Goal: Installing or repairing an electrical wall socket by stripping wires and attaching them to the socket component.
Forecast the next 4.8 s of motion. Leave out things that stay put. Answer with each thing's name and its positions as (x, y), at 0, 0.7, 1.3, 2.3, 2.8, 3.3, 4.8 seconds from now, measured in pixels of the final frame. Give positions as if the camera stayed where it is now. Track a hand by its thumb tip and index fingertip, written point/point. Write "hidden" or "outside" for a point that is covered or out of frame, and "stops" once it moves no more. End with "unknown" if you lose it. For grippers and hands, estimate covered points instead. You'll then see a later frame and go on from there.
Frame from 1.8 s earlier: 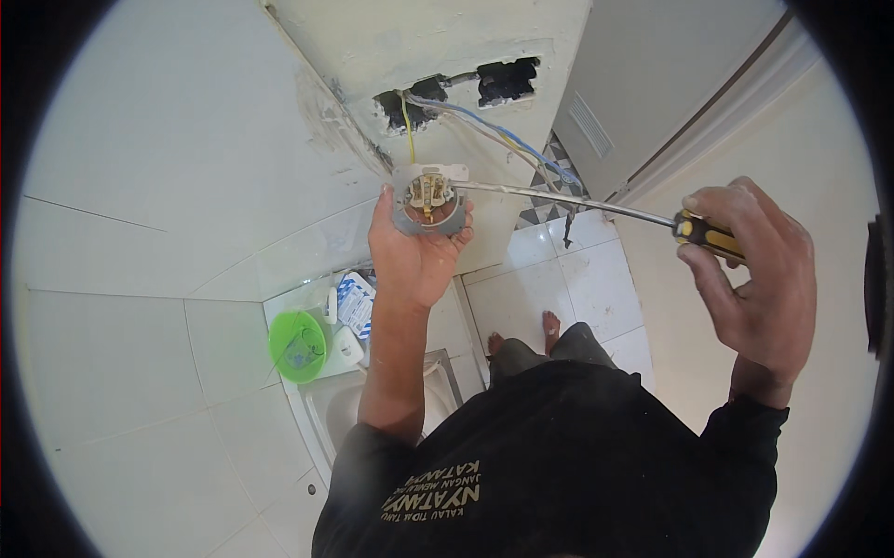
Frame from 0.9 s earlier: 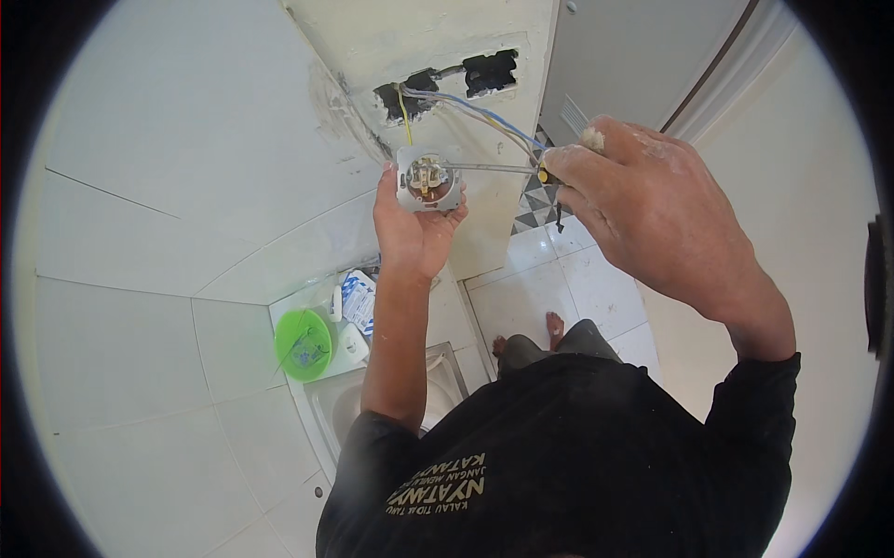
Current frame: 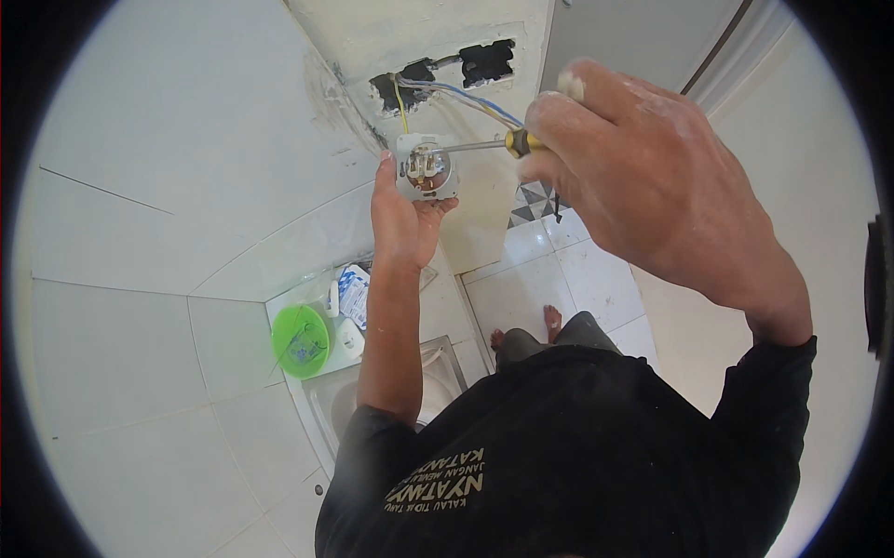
yellow and black screwdriver: (506, 144) (500, 157) (496, 168) (493, 181) (501, 165) (603, 246) (440, 292)
grey electrical socket: (426, 169) (425, 166) (419, 166) (414, 169) (403, 165) (415, 166) (415, 166)
left hand: (385, 155)/(417, 148) (380, 155)/(416, 143) (375, 153)/(420, 146) (371, 147)/(410, 150) (372, 148)/(405, 151) (346, 229)/(378, 213) (455, 541)/(456, 534)
right hand: (561, 172)/(557, 130) (546, 186)/(542, 162) (565, 188)/(564, 182) (544, 210)/(548, 198) (532, 190)/(558, 194) (624, 268)/(630, 263) (452, 290)/(461, 287)

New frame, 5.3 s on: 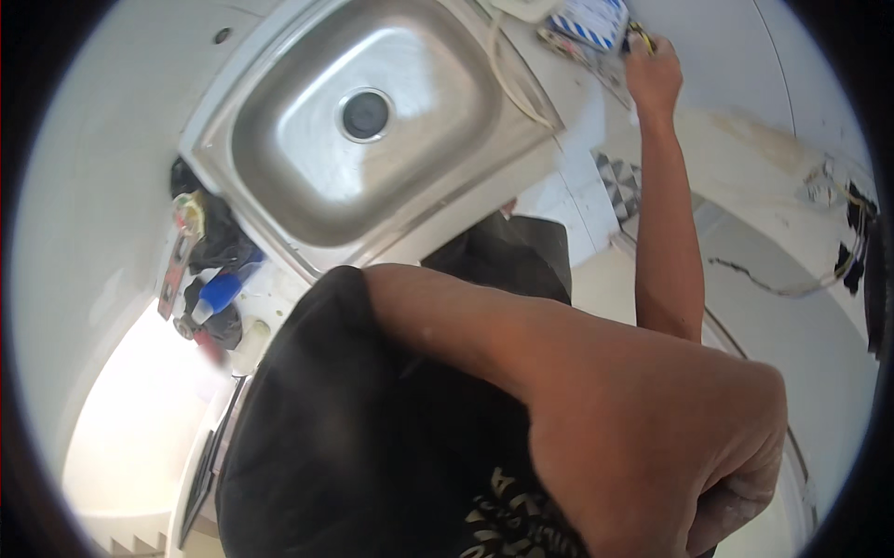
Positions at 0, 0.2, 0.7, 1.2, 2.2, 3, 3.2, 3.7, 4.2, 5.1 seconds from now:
blue and yellow pliers: (654, 71) (654, 71) (654, 71) (654, 71) (645, 45) (676, 323) (730, 346) (806, 287) (812, 307) (817, 316)
bundle of blue, brown and yellow wires: (782, 290) (782, 290) (782, 290) (782, 290) (782, 290) (782, 290) (782, 290) (782, 290) (808, 321) (808, 347)
left hand: outside/(667, 553) outside/(632, 534) (595, 340)/(607, 317) (554, 157)/(541, 147) (549, 144)/(539, 132) (737, 235)/(729, 213) (782, 263)/(779, 242) (778, 255)/(774, 241) (782, 255)/(779, 243) (809, 258)/(818, 249)
right hand: (635, 38)/(644, 39) (628, 32)/(641, 24) (590, 30)/(624, 9) (619, 124)/(627, 117) (624, 54)/(634, 54) (648, 321)/(631, 308) (700, 332)/(702, 319) (779, 274)/(779, 266) (785, 289)/(782, 284) (794, 303)/(788, 301)

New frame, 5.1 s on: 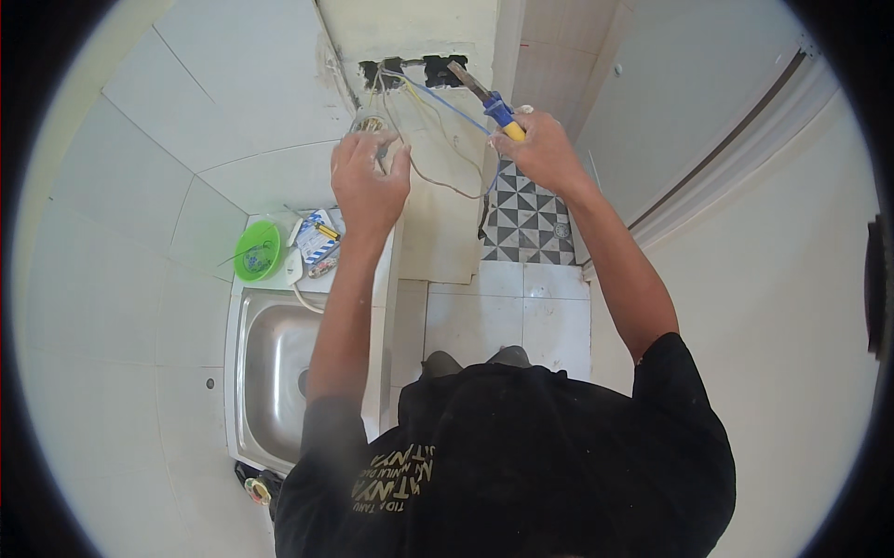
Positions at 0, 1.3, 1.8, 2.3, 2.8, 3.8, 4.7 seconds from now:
blue and yellow pliers: (494, 106) (490, 106) (485, 102) (484, 97) (612, 107) (499, 297) (495, 191)
bundle of blue, brown and yellow wires: (447, 146) (452, 137) (457, 139) (456, 133) (461, 145) (466, 148) (501, 113)
left hand: (405, 149)/(394, 140) (448, 141)/(453, 143) (462, 154)/(455, 162) (475, 150)/(465, 158) (448, 155)/(448, 158) (441, 157)/(457, 118) (484, 107)/(487, 84)
right hand: (496, 138)/(511, 140) (495, 143)/(510, 147) (496, 141)/(508, 144) (497, 133)/(510, 132) (605, 148)/(609, 145) (488, 339)/(480, 320) (484, 225)/(493, 230)

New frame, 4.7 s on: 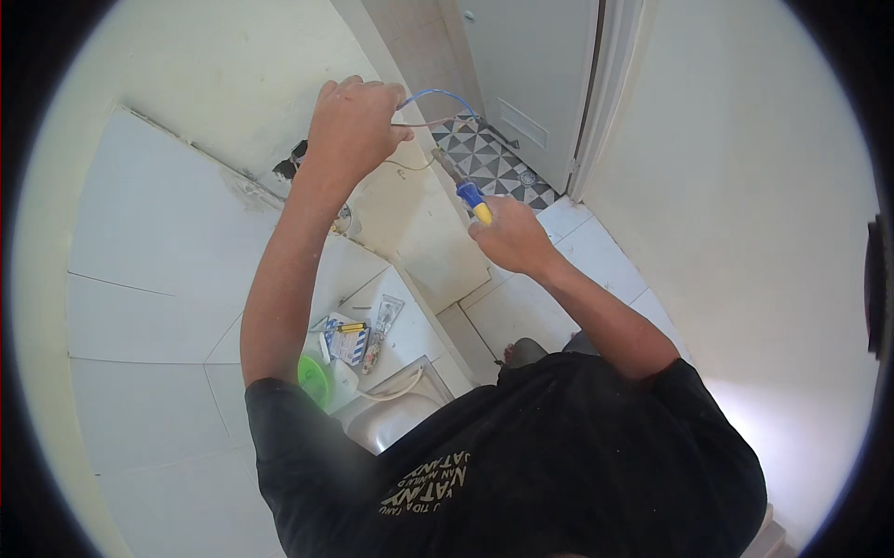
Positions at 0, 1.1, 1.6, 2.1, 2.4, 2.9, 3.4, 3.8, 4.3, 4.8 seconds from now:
blue and yellow pliers: (468, 191) (473, 224) (473, 223) (518, 273) (561, 302) (578, 338) (637, 428) (669, 509) outside outside
bundle of blue, brown and yellow wires: (422, 124) (412, 161) (408, 168) (398, 161) (398, 161) (398, 161) (398, 161) hidden hidden hidden
left hand: (403, 130)/(390, 109) (396, 191)/(398, 190) (401, 195)/(400, 194) (429, 244)/(423, 240) (533, 317)/(528, 319) (614, 392)/(607, 397) (674, 433)/(676, 433) (700, 486)/(700, 484) (690, 535)/(694, 528) outside
right hand: (479, 226)/(488, 223) (476, 259)/(464, 246) (478, 260)/(461, 246) (532, 299)/(525, 293) (578, 311)/(580, 307) (594, 339)/(593, 322) (646, 424)/(635, 408) (678, 506)/(666, 496) outside outside

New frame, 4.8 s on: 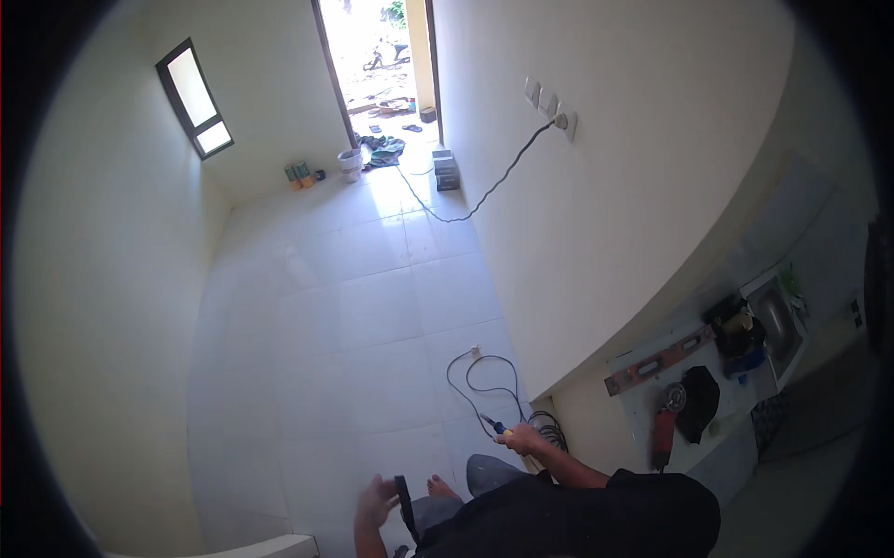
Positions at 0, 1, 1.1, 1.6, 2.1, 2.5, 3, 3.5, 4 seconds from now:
blue and yellow pliers: (497, 427) (418, 202) (426, 197) (439, 143) (428, 180) (408, 165) (364, 174) (336, 261) (298, 370)
left hand: (374, 473)/(395, 480) (343, 116)/(343, 118) (359, 84)/(359, 83) outside outside outside (388, 168)/(393, 169) (418, 208)/(415, 207) (424, 359)/(429, 361)
right hand: (493, 439)/(512, 445) (410, 205)/(424, 214) (419, 198)/(432, 208) (432, 143)/(437, 152) (416, 177)/(417, 186) (399, 164)/(402, 167) (360, 166)/(358, 179) (335, 251)/(330, 265) (300, 361)/(297, 356)

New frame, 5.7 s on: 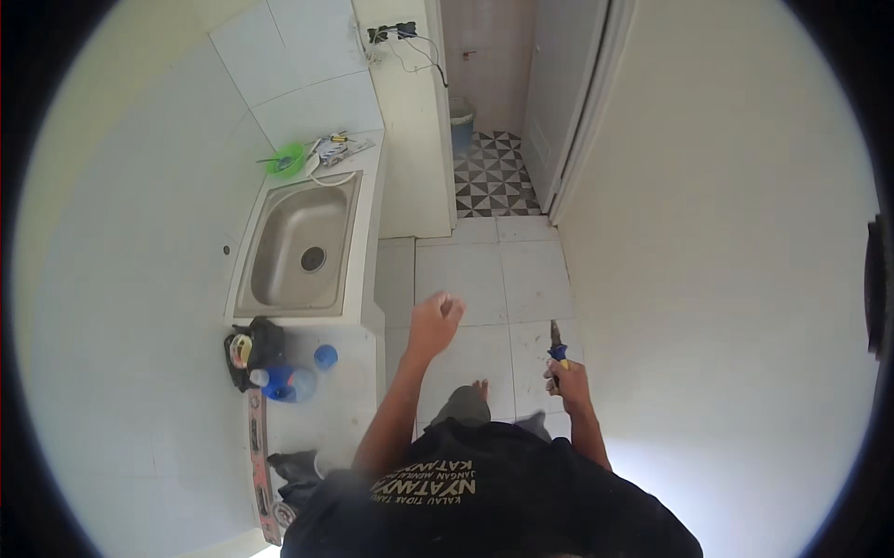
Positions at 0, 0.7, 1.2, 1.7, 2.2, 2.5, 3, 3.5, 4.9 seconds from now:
blue and yellow pliers: (557, 350) (460, 162) (428, 119) (459, 124) (460, 78) (461, 63) (444, 63) (438, 63) (433, 60)
bundle of blue, brown and yellow wires: (420, 56) (420, 56) (410, 63) (429, 37) stops
left hand: (459, 305)/(454, 305) (393, 128)/(387, 128) (404, 81)/(405, 83) (420, 43)/(426, 46) (426, 41)/(427, 48) (426, 43)/(427, 50) (426, 44)/(424, 53) (425, 43)/(422, 53) (417, 44)/(420, 48)
right hand: (551, 360)/(550, 372) (463, 175)/(461, 179) (425, 130)/(425, 128) (450, 138)/(451, 133) (455, 90)/(459, 87) (456, 74)/(463, 75) (434, 75)/(435, 74) (428, 76)/(429, 74) (423, 67)/(428, 71)

